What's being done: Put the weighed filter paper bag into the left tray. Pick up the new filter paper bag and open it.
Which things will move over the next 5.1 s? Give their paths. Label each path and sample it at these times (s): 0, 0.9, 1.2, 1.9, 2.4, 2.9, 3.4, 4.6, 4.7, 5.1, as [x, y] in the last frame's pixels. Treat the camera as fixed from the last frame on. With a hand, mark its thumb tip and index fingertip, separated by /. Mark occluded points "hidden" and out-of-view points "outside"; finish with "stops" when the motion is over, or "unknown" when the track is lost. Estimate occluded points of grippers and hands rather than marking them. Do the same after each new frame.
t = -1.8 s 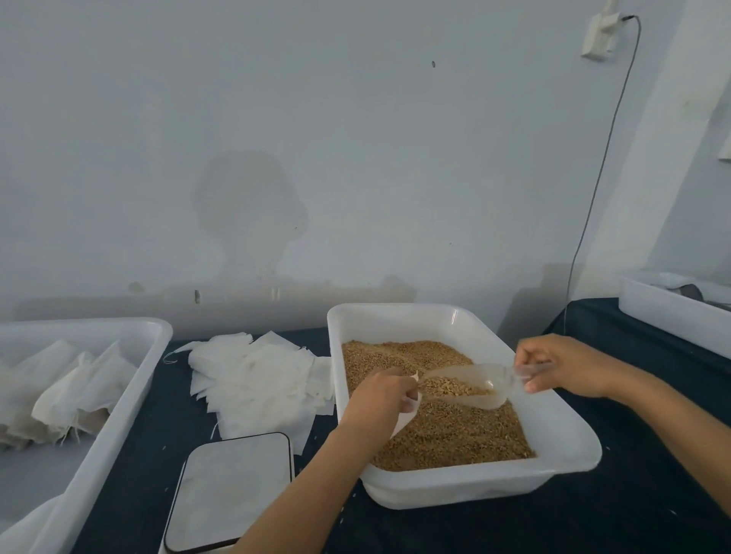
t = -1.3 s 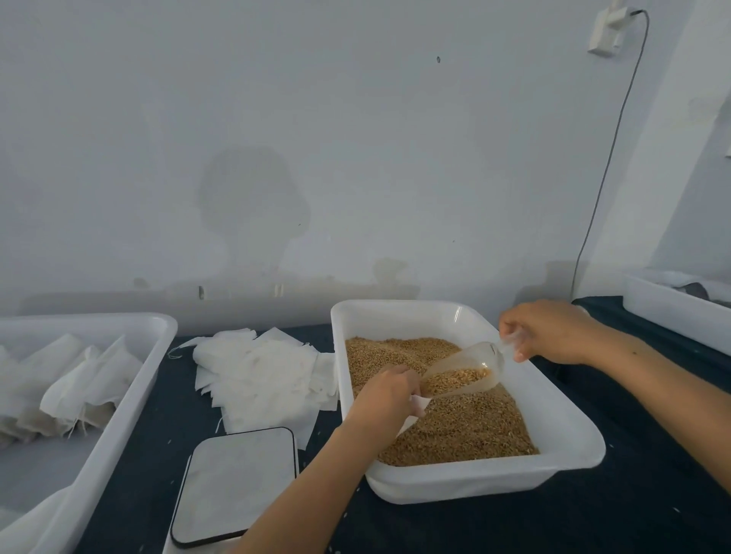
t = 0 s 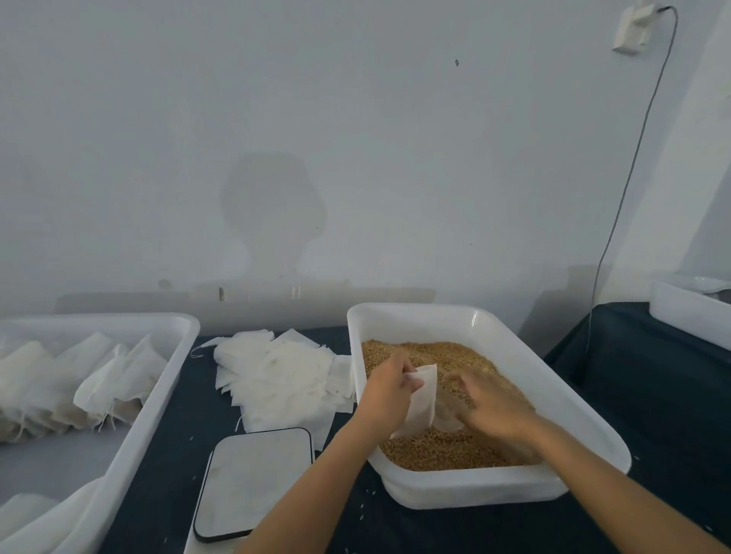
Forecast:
clear plastic scoop: [455, 414] [436, 410] stops
white filter paper bag: [418, 400] [273, 409] [267, 437] [266, 445] [266, 445] [267, 435] [132, 376] outside outside outside
left hand: [418, 372]/[414, 377] [259, 401]/[262, 406] [252, 426]/[235, 433] [216, 418]/[209, 406] [227, 423]/[228, 410] [271, 416]/[252, 383] [102, 357]/[98, 357] [11, 389]/[13, 376] [24, 390]/[30, 379] [33, 399]/[36, 397]
right hand: [445, 411]/[441, 381] [276, 394]/[280, 390] [269, 426]/[279, 420] [316, 406]/[307, 391] [306, 413]/[300, 401] [274, 399]/[275, 381] [157, 361]/[141, 347] [205, 343]/[188, 337] [251, 353]/[244, 343] [277, 367]/[281, 371]

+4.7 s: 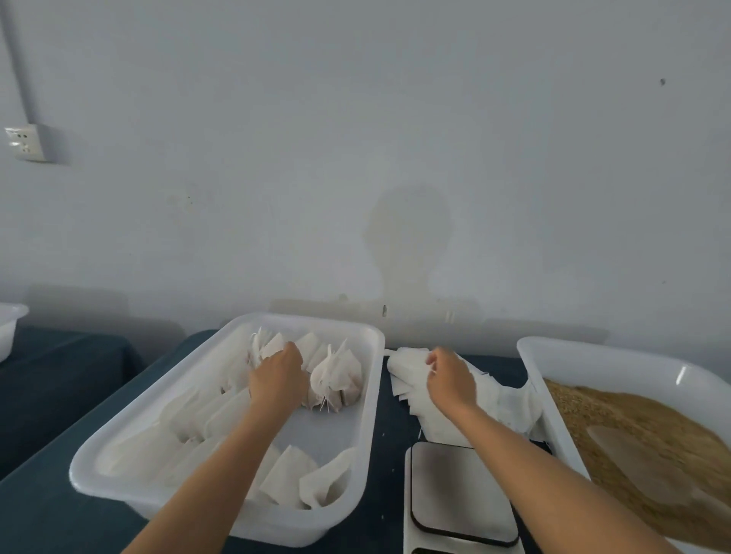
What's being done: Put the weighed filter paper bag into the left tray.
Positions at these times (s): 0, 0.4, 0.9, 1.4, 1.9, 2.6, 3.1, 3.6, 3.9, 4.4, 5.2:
white filter paper bag: hidden hidden hidden hidden [445, 385] [511, 371] [663, 451] [671, 465] [674, 476] [680, 481] [661, 497]
left hand: [291, 369]/[292, 362] [293, 377]/[295, 376] [301, 373]/[301, 375] [303, 374]/[306, 373] [305, 376]/[308, 373] [430, 365]/[434, 364] [644, 428]/[634, 427] [624, 432]/[607, 406] [698, 455]/[671, 466] [687, 446]/[676, 472] [631, 461]/[665, 469]
right hand: [437, 370]/[430, 360] [454, 388]/[455, 393] [456, 388]/[452, 394] [467, 398]/[459, 398] [466, 398]/[437, 363] [520, 351]/[523, 351] [661, 433]/[650, 433] [671, 439]/[668, 441] [670, 428]/[644, 447] [668, 441]/[664, 454] [671, 468]/[683, 473]

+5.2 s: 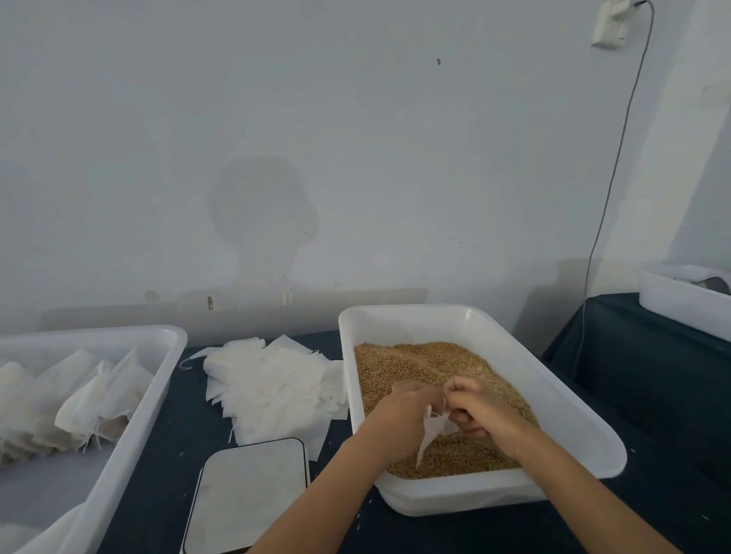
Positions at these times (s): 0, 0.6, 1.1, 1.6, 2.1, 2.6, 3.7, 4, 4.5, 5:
clear plastic scoop: [463, 420] [441, 418] [468, 402] [448, 390] [479, 375] [476, 378] [456, 424] [440, 437] [496, 406] [475, 375]
white filter paper bag: [432, 432] [415, 383] [419, 427] [417, 403] [419, 394] [423, 404] [403, 393] [401, 388] [418, 405] [413, 426]
left hand: [411, 408]/[435, 406] [407, 383]/[415, 378] [412, 386]/[417, 378] [397, 408]/[408, 380] [422, 398]/[418, 388] [433, 411]/[423, 401] [394, 378]/[398, 381] [389, 379]/[399, 367] [394, 373]/[404, 364] [411, 396]/[415, 398]
right hand: [440, 404]/[446, 406] [456, 426]/[461, 385] [497, 383]/[493, 394] [464, 387]/[465, 394] [522, 384]/[517, 383] [516, 369]/[504, 364] [485, 402]/[473, 404] [460, 429]/[444, 422] [537, 401]/[521, 397] [516, 370]/[502, 361]

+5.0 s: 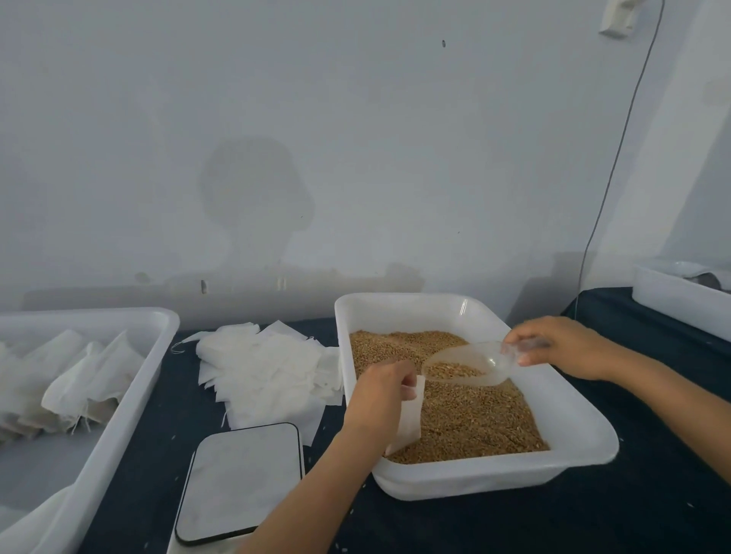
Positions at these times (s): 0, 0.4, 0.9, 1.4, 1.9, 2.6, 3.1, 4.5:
clear plastic scoop: [473, 364] [459, 354] [466, 354] [445, 401] [481, 426] stops
white filter paper bag: [409, 414] [409, 421] [407, 399] [405, 388] [430, 385] [456, 396] [445, 396] [249, 435]
left hand: [408, 384]/[412, 386] [413, 389]/[413, 386] [391, 368]/[400, 362] [384, 350]/[388, 354] [405, 365]/[403, 373] [430, 386]/[408, 397] [430, 366]/[414, 380] [227, 406]/[221, 421]
right hand: [514, 360]/[500, 351] [489, 327]/[471, 320] [501, 363]/[509, 361] [444, 418]/[445, 376] [430, 411]/[426, 386] [472, 409]/[456, 390] [449, 420]/[444, 396] [248, 411]/[266, 413]

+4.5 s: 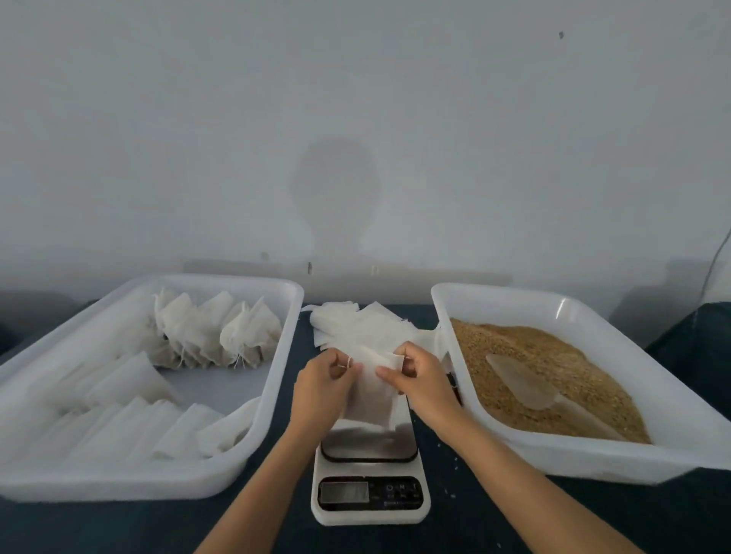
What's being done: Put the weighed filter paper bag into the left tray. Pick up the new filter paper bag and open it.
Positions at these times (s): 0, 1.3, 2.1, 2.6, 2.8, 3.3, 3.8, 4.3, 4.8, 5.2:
white filter paper bag: [372, 388] [370, 401] [410, 352] [547, 370] [564, 375] [560, 378] [536, 372] [437, 350] [371, 395] [369, 397]
left hand: [357, 361]/[353, 372] [349, 370]/[353, 364] [417, 309]/[415, 320] [515, 339]/[510, 352] [526, 352]/[519, 362] [527, 349]/[522, 359] [555, 343]/[552, 348] [421, 329]/[423, 334] [351, 366]/[350, 372] [341, 364]/[334, 352]
right hand: [375, 367]/[389, 371] [393, 376]/[394, 359] [396, 357]/[414, 337] [544, 385]/[549, 366] [562, 388]/[567, 365] [558, 391]/[561, 367] [533, 360]/[534, 356] [436, 343]/[446, 352] [374, 381]/[388, 372] [403, 367]/[407, 351]

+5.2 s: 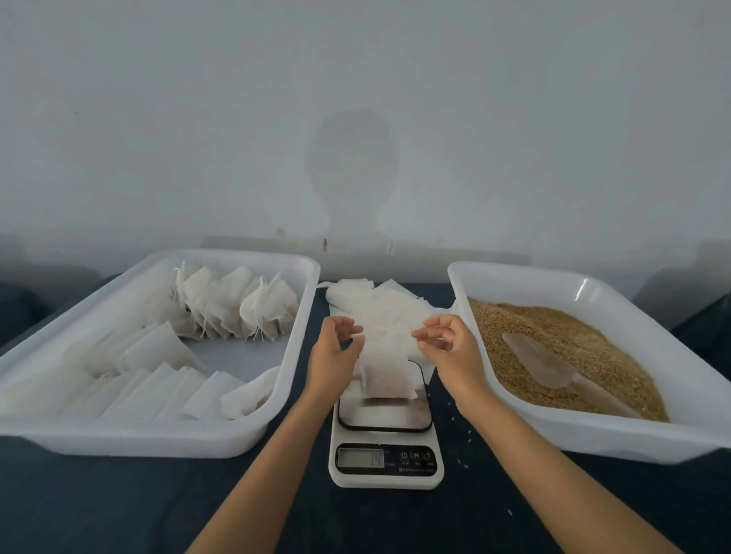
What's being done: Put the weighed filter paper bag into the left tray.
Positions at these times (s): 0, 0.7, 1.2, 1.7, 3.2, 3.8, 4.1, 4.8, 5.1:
white filter paper bag: [387, 368] [387, 368] [389, 374] [404, 356] [595, 352] [597, 353] [596, 353] [571, 374] [571, 350]
left hand: [359, 338]/[352, 325] [356, 347]/[355, 336] [384, 351]/[383, 344] [398, 324]/[407, 325] [552, 345]/[549, 358] [560, 348]/[549, 363] [556, 351]/[538, 367] [581, 340]/[580, 348] [575, 331]/[563, 298]
right hand: [420, 342]/[425, 326] [422, 348]/[421, 331] [400, 361]/[403, 339] [389, 354]/[413, 327] [598, 355]/[597, 343] [600, 354]/[597, 346] [602, 352]/[598, 344] [558, 377]/[561, 351] [563, 329]/[577, 346]

